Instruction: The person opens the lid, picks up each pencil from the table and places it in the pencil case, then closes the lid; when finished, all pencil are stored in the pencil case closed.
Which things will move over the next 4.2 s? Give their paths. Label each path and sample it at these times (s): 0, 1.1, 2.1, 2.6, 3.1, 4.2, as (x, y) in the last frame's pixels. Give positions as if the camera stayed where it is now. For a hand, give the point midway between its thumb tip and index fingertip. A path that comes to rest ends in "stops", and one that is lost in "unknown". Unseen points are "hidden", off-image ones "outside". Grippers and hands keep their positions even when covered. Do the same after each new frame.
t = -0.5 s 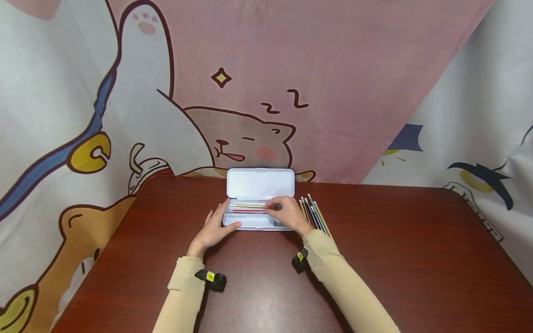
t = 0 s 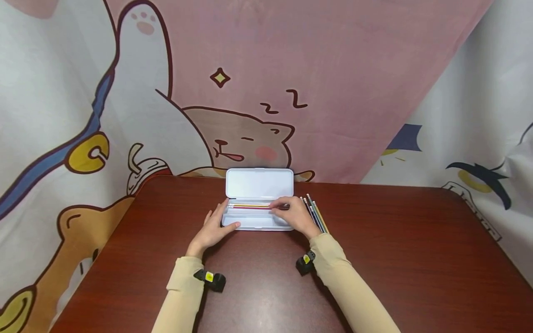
right hand: (276, 210) (307, 206) (335, 226) (337, 236) (337, 233) (341, 229)

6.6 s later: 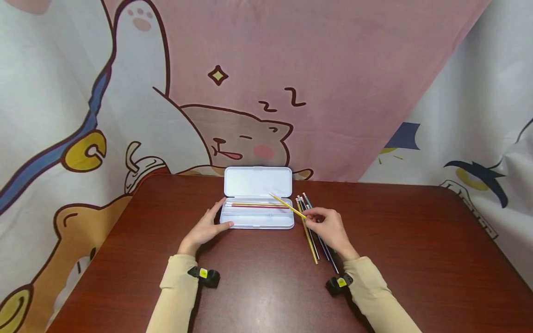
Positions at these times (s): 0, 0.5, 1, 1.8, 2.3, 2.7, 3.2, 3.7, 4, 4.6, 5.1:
yellow pencil: (298, 213) (288, 211) (272, 210) (257, 210) stops
right hand: (311, 218) (301, 214) (285, 213) (272, 209) (271, 207) (273, 208) (281, 209) (295, 214) (305, 214) (323, 217) (330, 226)

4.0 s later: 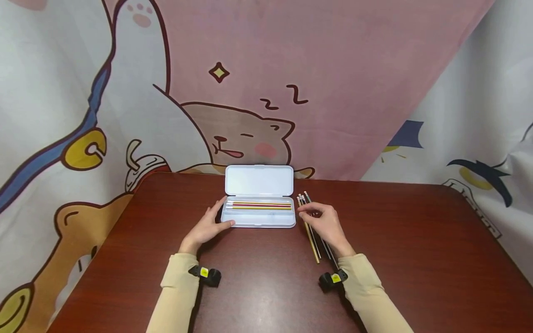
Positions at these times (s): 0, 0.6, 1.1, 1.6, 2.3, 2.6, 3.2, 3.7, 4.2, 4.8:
green pencil: (318, 218) (318, 218) (318, 218) (323, 222) (323, 221) (323, 221) (325, 219) (325, 217) (319, 216) (303, 215)
right hand: (306, 213) (325, 216) (331, 226) (330, 227) (330, 227) (330, 226) (334, 225) (335, 223) (330, 223) (317, 222)

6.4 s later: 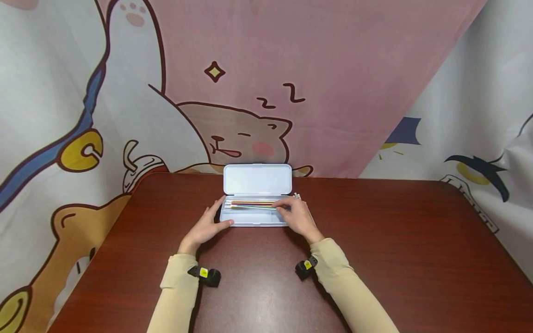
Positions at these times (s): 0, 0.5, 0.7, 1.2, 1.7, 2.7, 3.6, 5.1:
right hand: (281, 208) (274, 208) (273, 206) (278, 206) (293, 205) (317, 215) (326, 232) (332, 226)

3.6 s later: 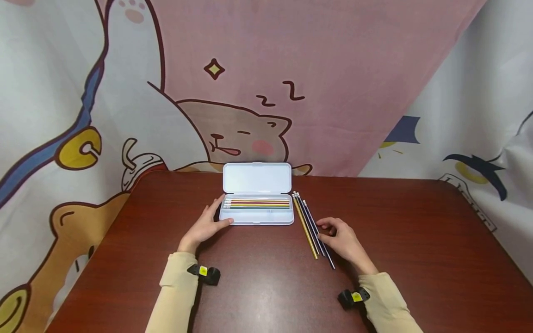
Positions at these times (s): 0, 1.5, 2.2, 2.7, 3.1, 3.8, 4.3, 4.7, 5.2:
dark blue pencil: (319, 234) (324, 223) (315, 220) (302, 215) (287, 208) (261, 203) (255, 203) (255, 207) (257, 208)
right hand: (326, 230) (331, 224) (323, 223) (310, 218) (297, 212) (277, 206) (268, 204) (264, 204) (277, 200)

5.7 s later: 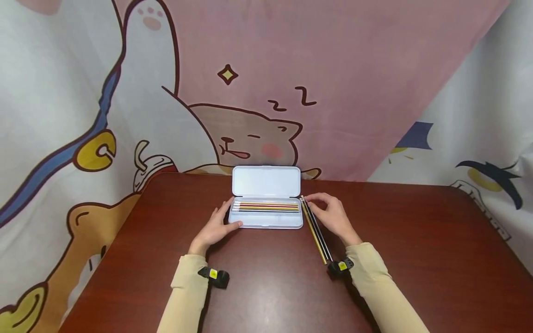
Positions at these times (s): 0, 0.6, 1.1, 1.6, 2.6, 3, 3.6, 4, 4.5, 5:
dark blue pencil: (317, 228) (317, 228) (317, 228) (318, 228) (323, 222) (329, 222) (322, 221) (312, 220) (302, 212) (287, 208)
right hand: (313, 202) (325, 216) (327, 225) (325, 226) (329, 222) (336, 222) (331, 224) (321, 222) (310, 214) (297, 210)

